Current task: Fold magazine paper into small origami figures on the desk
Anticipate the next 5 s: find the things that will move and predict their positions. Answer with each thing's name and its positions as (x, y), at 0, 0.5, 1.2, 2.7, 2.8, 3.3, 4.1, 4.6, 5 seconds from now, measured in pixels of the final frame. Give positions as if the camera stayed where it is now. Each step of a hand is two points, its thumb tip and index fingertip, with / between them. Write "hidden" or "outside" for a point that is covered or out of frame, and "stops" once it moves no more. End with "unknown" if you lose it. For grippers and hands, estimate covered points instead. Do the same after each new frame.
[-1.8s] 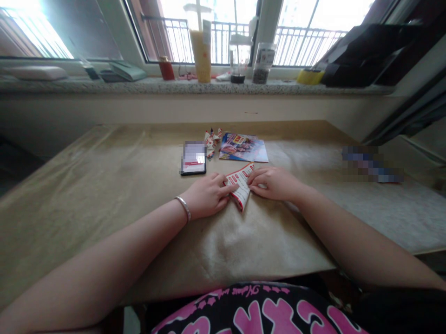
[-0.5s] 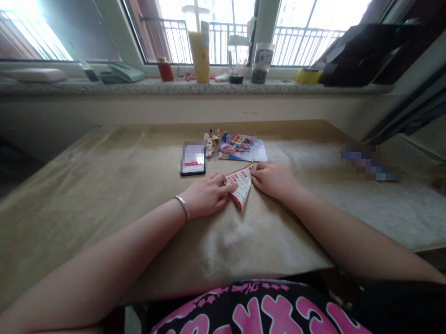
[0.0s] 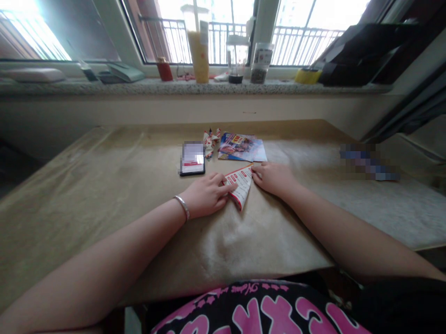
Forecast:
right hand: (252, 174)/(253, 172) (250, 172)/(255, 171) (254, 182)/(251, 182) (248, 214)/(251, 220) (248, 216)/(251, 221) (247, 206)/(244, 213) (249, 179)/(246, 171) (247, 193)/(233, 181) (243, 188)/(235, 176)

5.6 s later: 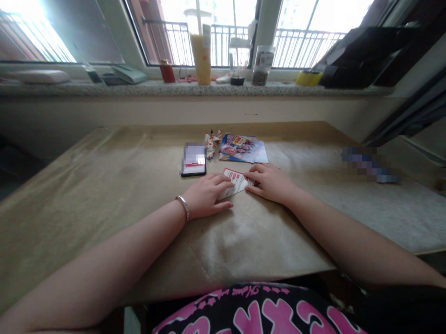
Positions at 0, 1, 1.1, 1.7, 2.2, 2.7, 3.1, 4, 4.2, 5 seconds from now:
printed magazine paper sheet: (233, 184) (233, 180) (233, 179) (232, 180) (230, 178) (228, 176) (232, 179) (240, 173) (243, 172) (229, 186)
left hand: (232, 204)/(235, 187) (233, 187)/(230, 188) (234, 187)/(230, 188) (231, 185)/(225, 188) (225, 182)/(221, 185) (221, 180)/(218, 183) (226, 185)/(223, 187) (216, 179)/(214, 181) (215, 178)/(213, 180) (218, 181)/(221, 180)
right hand: (246, 188)/(242, 176) (239, 185)/(240, 187) (239, 186)/(239, 188) (243, 185)/(242, 187) (257, 178)/(256, 180) (262, 172)/(260, 173) (241, 185)/(242, 185) (261, 174)/(261, 175) (265, 173)/(264, 175) (251, 187)/(251, 188)

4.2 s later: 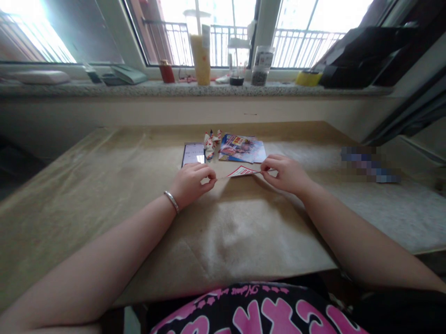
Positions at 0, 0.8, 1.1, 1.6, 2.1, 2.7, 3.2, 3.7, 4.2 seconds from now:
printed magazine paper sheet: (242, 172) (228, 186) (225, 196) (237, 197) (240, 198) (232, 190) (232, 190) (231, 186) (230, 184)
left hand: (214, 178)/(212, 180) (217, 181)/(221, 180) (222, 190)/(229, 186) (222, 195)/(230, 193) (226, 205)/(235, 191) (225, 203)/(232, 186) (227, 202)/(230, 191) (226, 195)/(227, 189) (228, 194)/(222, 194)
right hand: (264, 173)/(263, 174) (251, 186)/(250, 188) (247, 189)/(247, 190) (247, 185)/(242, 182) (245, 190)/(236, 181) (245, 203)/(237, 190) (245, 202)/(238, 190) (246, 196)/(240, 194) (240, 200)/(236, 194)

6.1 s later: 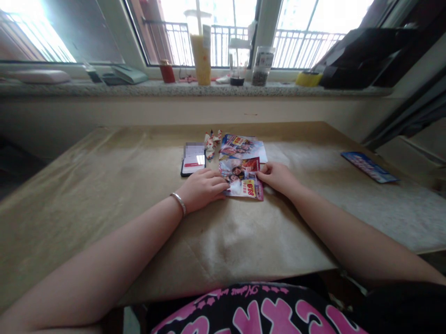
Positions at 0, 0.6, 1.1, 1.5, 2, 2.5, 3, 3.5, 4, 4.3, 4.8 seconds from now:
printed magazine paper sheet: (240, 179) (235, 179) (234, 183) (233, 182) (233, 178) stops
left hand: (228, 197)/(230, 189) (224, 190)/(227, 193) (220, 193)/(223, 195) (224, 199)/(235, 195) (225, 199)/(229, 196) (223, 196)/(226, 195) (227, 191)/(227, 193) (225, 189)/(222, 191) (222, 185)/(218, 187) (222, 184)/(220, 182) (224, 186)/(221, 189)
right hand: (256, 174)/(262, 178) (253, 179)/(249, 177) (250, 200)/(237, 194) (245, 198)/(235, 196) (246, 193)/(239, 197) (243, 192)/(237, 195) (240, 192)/(235, 194) (245, 192)/(240, 191) (243, 189)/(237, 189) stops

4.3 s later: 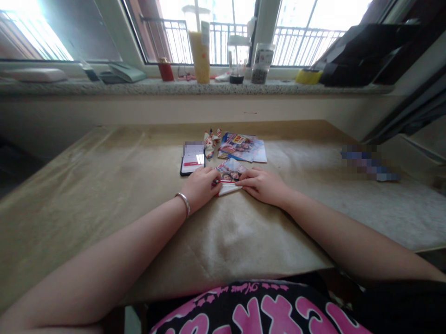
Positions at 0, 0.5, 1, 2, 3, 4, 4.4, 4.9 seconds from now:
left hand: (221, 183)/(219, 181) (224, 185)/(221, 188) (224, 185)/(218, 188) (228, 191)/(228, 190) (231, 198)/(236, 186) (232, 203)/(239, 189) stops
right hand: (243, 187)/(234, 186) (242, 186)/(235, 185) (242, 186)/(234, 185) (244, 186)/(239, 185) (249, 185)/(246, 186) (246, 189)/(242, 191) (247, 188)/(245, 190) (254, 187)/(251, 189)

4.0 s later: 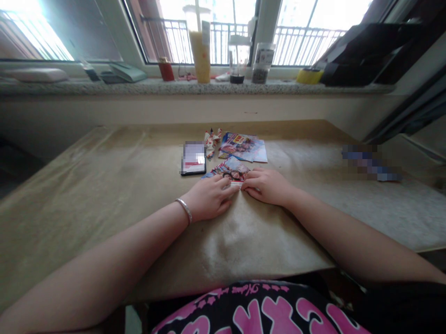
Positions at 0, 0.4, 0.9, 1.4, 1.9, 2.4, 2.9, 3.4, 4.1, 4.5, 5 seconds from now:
left hand: (232, 202)/(240, 189) (232, 201)/(238, 191) (233, 201)/(238, 192) (232, 201)/(239, 191) (232, 200)/(240, 191) (231, 200)/(240, 190) (231, 200)/(241, 191) (228, 196)/(238, 192) (218, 194)/(228, 198) (212, 193)/(221, 200) (208, 192)/(216, 201)
right hand: (246, 189)/(243, 191) (248, 188)/(245, 189) (255, 187)/(252, 188) (262, 184)/(259, 188) (270, 183)/(267, 187) (270, 179)/(269, 181) (248, 187)/(244, 189) stops

